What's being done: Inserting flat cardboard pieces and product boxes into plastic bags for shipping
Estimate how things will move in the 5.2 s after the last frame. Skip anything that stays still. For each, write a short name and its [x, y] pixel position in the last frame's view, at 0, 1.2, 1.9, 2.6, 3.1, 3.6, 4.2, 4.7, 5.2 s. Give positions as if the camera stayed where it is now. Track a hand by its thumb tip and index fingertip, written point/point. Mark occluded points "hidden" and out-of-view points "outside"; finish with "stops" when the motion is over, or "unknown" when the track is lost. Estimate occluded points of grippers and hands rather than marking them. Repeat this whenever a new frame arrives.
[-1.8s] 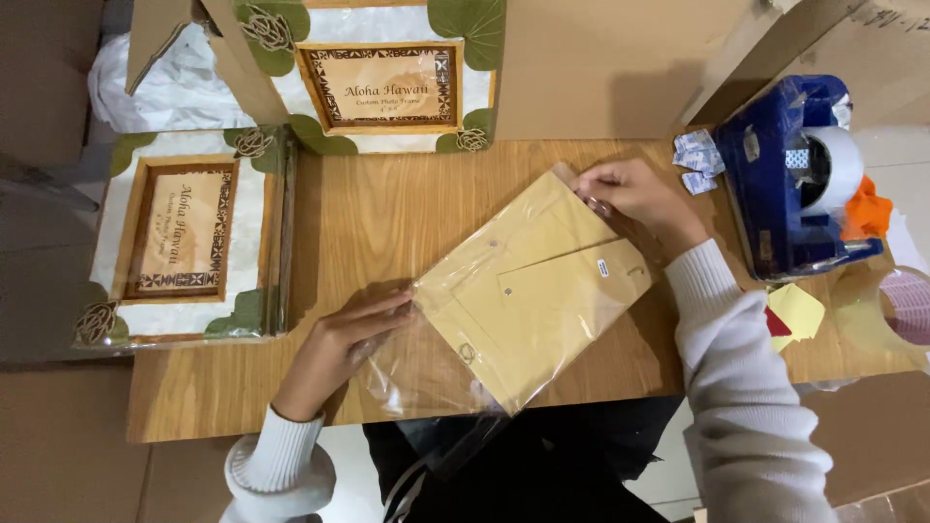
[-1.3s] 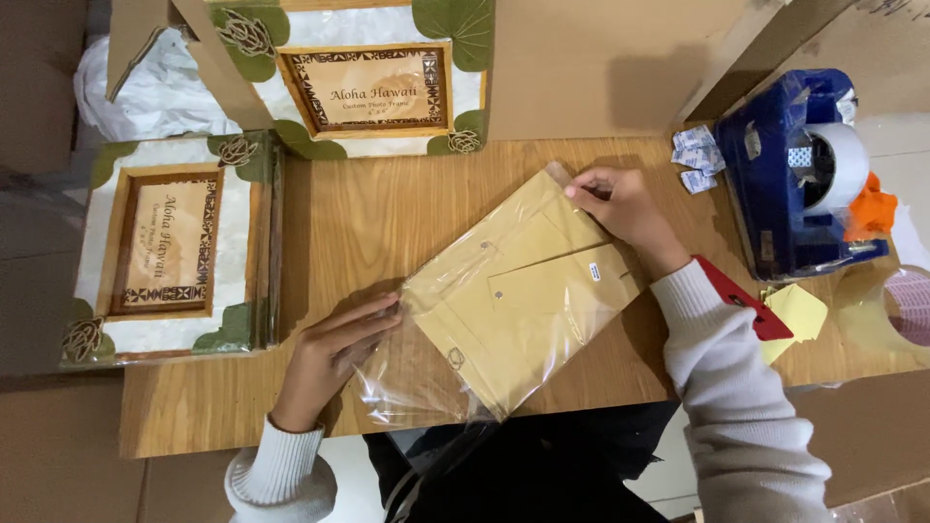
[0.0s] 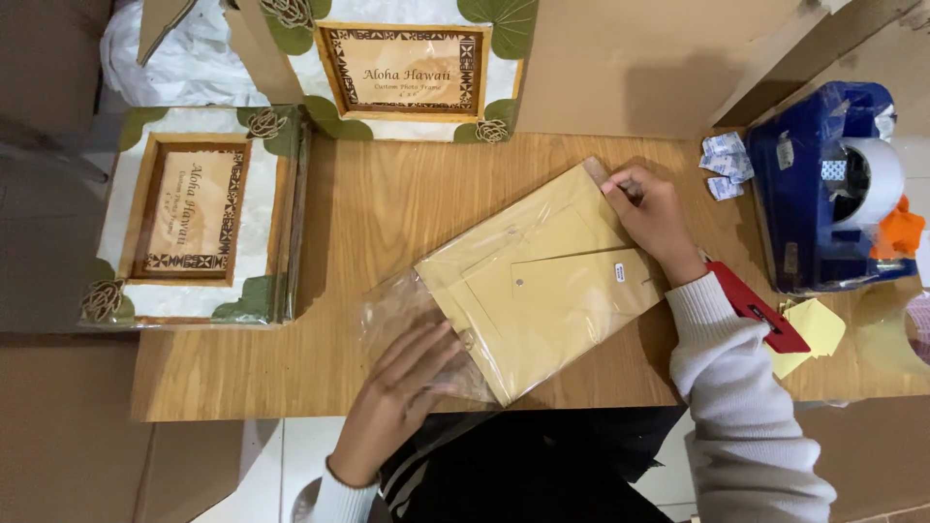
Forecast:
photo frame with tan cardboard back: [541, 282] [546, 279] [551, 280] [552, 271] [549, 257] [560, 265] [576, 268] [580, 268] [567, 266]
clear plastic bag: [514, 299] [513, 298] [515, 297] [520, 293] [521, 284] [531, 292] [547, 294] stops
left hand: [445, 388]/[453, 342] [461, 349]/[421, 286] [462, 347]/[434, 290] [482, 363]/[454, 318] [457, 368]/[442, 330] [506, 400]/[528, 379] [527, 374]/[545, 314] [530, 360]/[541, 299] [515, 368]/[475, 274]
right hand: [608, 186]/[608, 188] [392, 281]/[395, 277] [394, 278]/[395, 274] [394, 284]/[395, 290] [437, 438]/[443, 374] [509, 443]/[492, 429] [489, 436]/[482, 429] [487, 434]/[478, 420] [495, 463]/[483, 409]

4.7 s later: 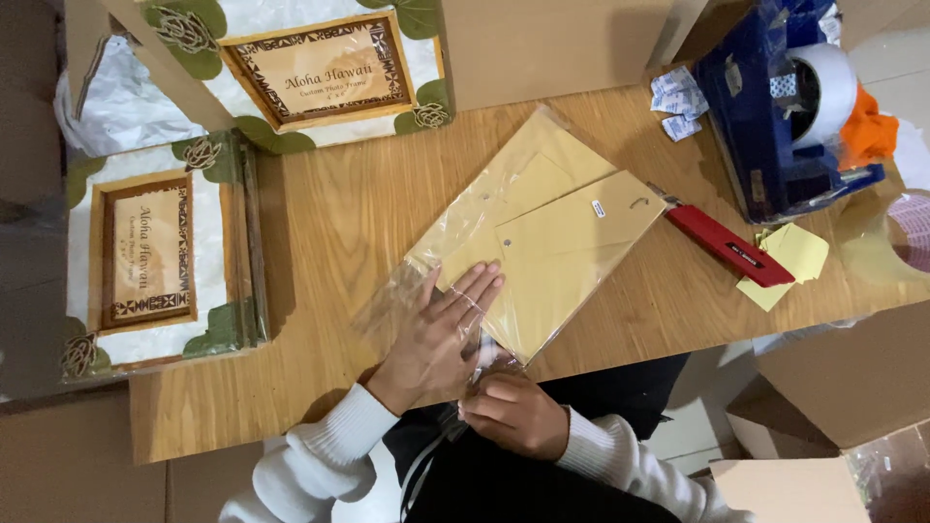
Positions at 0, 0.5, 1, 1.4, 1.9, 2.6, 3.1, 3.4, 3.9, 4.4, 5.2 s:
photo frame with tan cardboard back: [533, 238] [522, 239] [517, 242] [518, 233] [519, 225] [515, 228] [528, 242] [540, 250] [528, 291] [520, 290] [520, 287]
clear plastic bag: [507, 267] [497, 269] [493, 270] [491, 261] [493, 257] [492, 268] [515, 283] [533, 294] [529, 336] stops
left hand: [499, 340]/[500, 277] [490, 350]/[431, 264] [443, 348]/[426, 334] [440, 335]/[430, 336] [442, 348]/[438, 352] [330, 388]/[357, 386] [439, 314]/[426, 297] [453, 345]/[449, 346] [452, 399]/[463, 399] [458, 402]/[447, 432] [453, 407]/[463, 418]
right hand: [470, 420]/[461, 408] [470, 449]/[450, 398] [346, 336]/[342, 304] [335, 328]/[349, 334] [336, 335]/[356, 328] [521, 247]/[527, 206] [557, 261]/[579, 224] [613, 360]/[626, 360] [610, 407]/[587, 403] [603, 393]/[595, 392] [604, 389]/[594, 399]

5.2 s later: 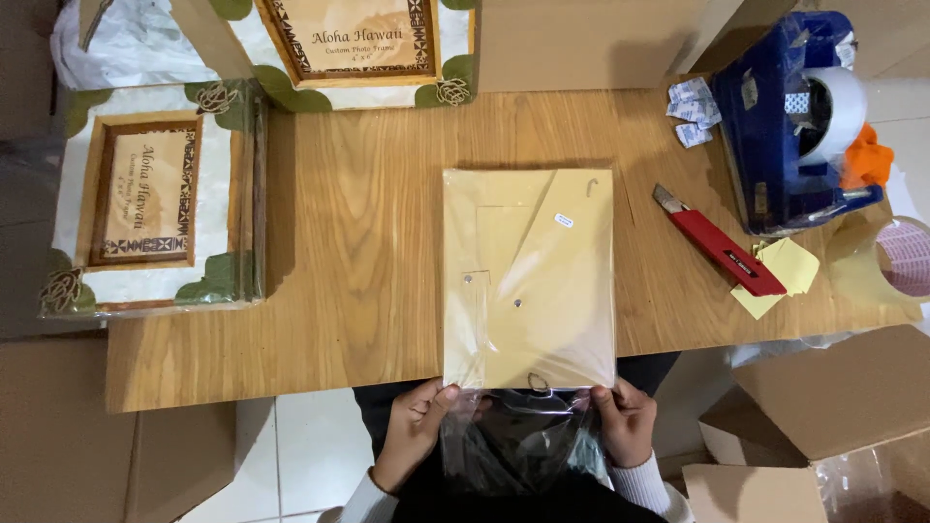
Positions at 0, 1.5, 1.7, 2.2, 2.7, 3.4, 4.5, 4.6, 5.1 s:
photo frame with tan cardboard back: [527, 279] [527, 262] [529, 246] [549, 248] [606, 267] [575, 234] [523, 253] stops
clear plastic bag: [527, 325] [524, 309] [523, 293] [538, 291] [582, 303] [518, 238] [481, 256] stops
left hand: [452, 389]/[459, 401] [517, 367]/[515, 274] [507, 379]/[508, 292] [470, 343]/[451, 282] [472, 365]/[464, 324] [371, 309]/[362, 312] [437, 343]/[437, 326] [436, 343]/[436, 327] [501, 321]/[490, 261]
right hand: [598, 386]/[586, 396] [527, 219]/[524, 171] [528, 190]/[531, 154] [540, 165]/[558, 137] [662, 220]/[697, 159] [764, 260]/[724, 227] [624, 335]/[637, 317] [631, 335]/[637, 317] [561, 320]/[573, 266]

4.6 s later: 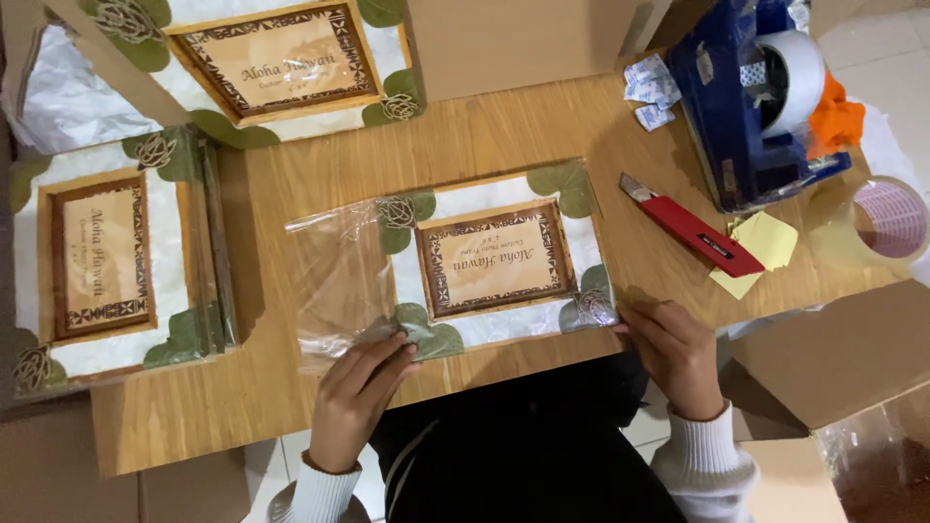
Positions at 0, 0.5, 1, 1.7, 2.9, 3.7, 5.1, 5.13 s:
photo frame with tan cardboard back: [496, 259] [496, 257] [498, 261] [530, 350] [407, 248] [386, 250] [368, 234] [367, 234]
clear plastic bag: [452, 267] [448, 269] [447, 274] [483, 345] [428, 294] [425, 272] [410, 222] [409, 222]
left hand: [415, 365]/[411, 349] [479, 332]/[458, 274] [494, 348]/[458, 285] [517, 417]/[557, 395] [350, 277]/[302, 256] [397, 300]/[342, 257] [378, 301]/[350, 248] [380, 305]/[358, 251]
right hand: [617, 326]/[620, 307] [540, 323]/[546, 265] [588, 321]/[614, 262] [727, 357]/[690, 333] [561, 322]/[560, 249] [581, 262]/[581, 220] [644, 120]/[661, 114] [646, 119]/[661, 114]

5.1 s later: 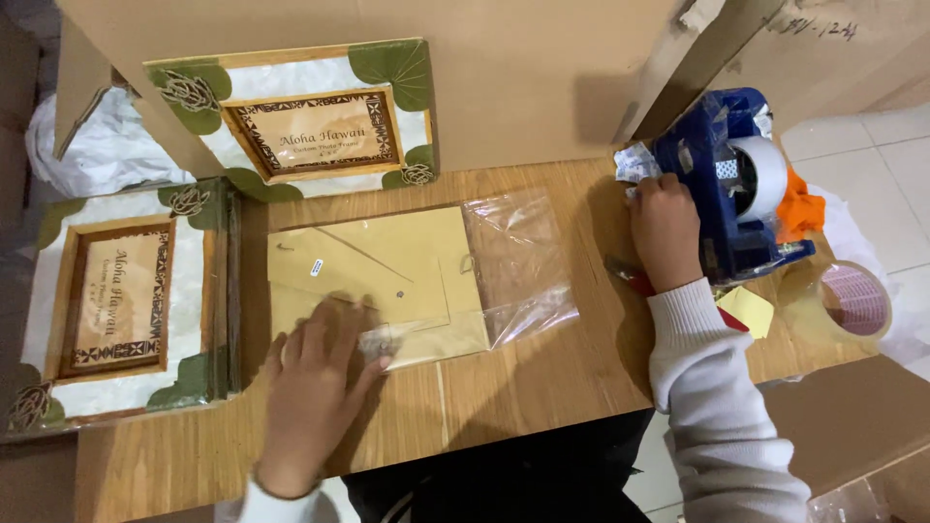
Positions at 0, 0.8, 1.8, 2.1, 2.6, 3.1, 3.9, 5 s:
small white silica gel packet: [634, 193] hidden [495, 256] [485, 254] [467, 249] [440, 239] [420, 248] [426, 248]
left hand: [388, 358]/[372, 306] [531, 239]/[566, 226] [535, 217]/[534, 216] [536, 216]/[539, 217] [476, 210]/[497, 205] [367, 233]/[362, 220] [375, 245]/[383, 223] [413, 271]/[425, 248]
right hand: [633, 200]/[646, 196] [641, 206]/[644, 200] [504, 259]/[495, 230] [487, 251]/[483, 223] [479, 244]/[465, 229] [456, 249]/[467, 226] [475, 264]/[437, 258] [467, 288]/[435, 255]

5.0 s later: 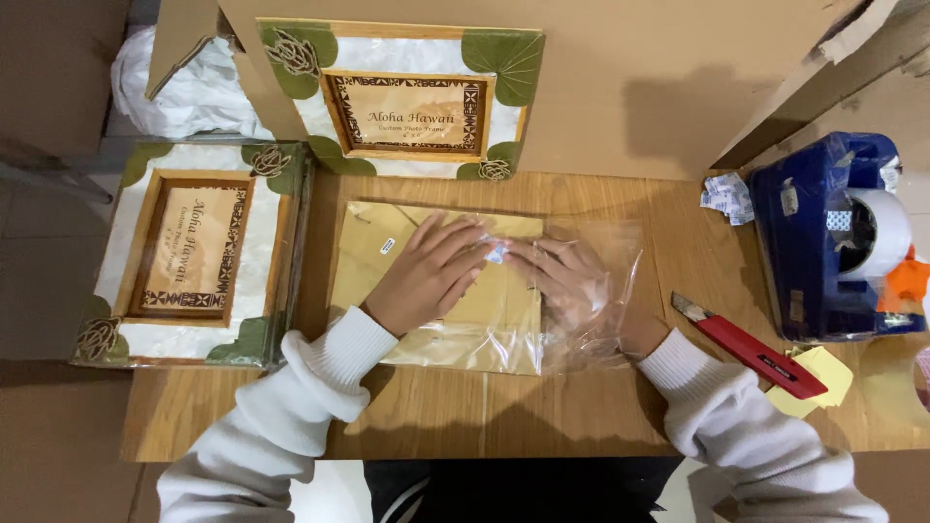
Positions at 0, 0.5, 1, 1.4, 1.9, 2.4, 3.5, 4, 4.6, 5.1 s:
small white silica gel packet: [494, 250] [477, 238] [480, 235] [484, 237] [481, 235] stops
small yellow paper label: hidden hidden hidden hidden [834, 383] [814, 374] [557, 263] [525, 261] [506, 260] [496, 255]
left hand: [477, 271]/[494, 249] [456, 249]/[466, 232] [468, 263]/[479, 245] [463, 262]/[478, 246] [461, 259]/[475, 245] [462, 261]/[476, 245] [495, 295]/[508, 276] [508, 308]/[511, 262] [476, 280]/[472, 228] [484, 289]/[491, 266]
right hand: [529, 298]/[502, 259] [527, 283]/[494, 253] [601, 338]/[578, 257] [844, 402]/[844, 367] [820, 383]/[858, 388] [768, 360]/[757, 340] [580, 263]/[553, 245] [562, 279]/[527, 257] [559, 335]/[524, 262] [553, 320]/[518, 261]

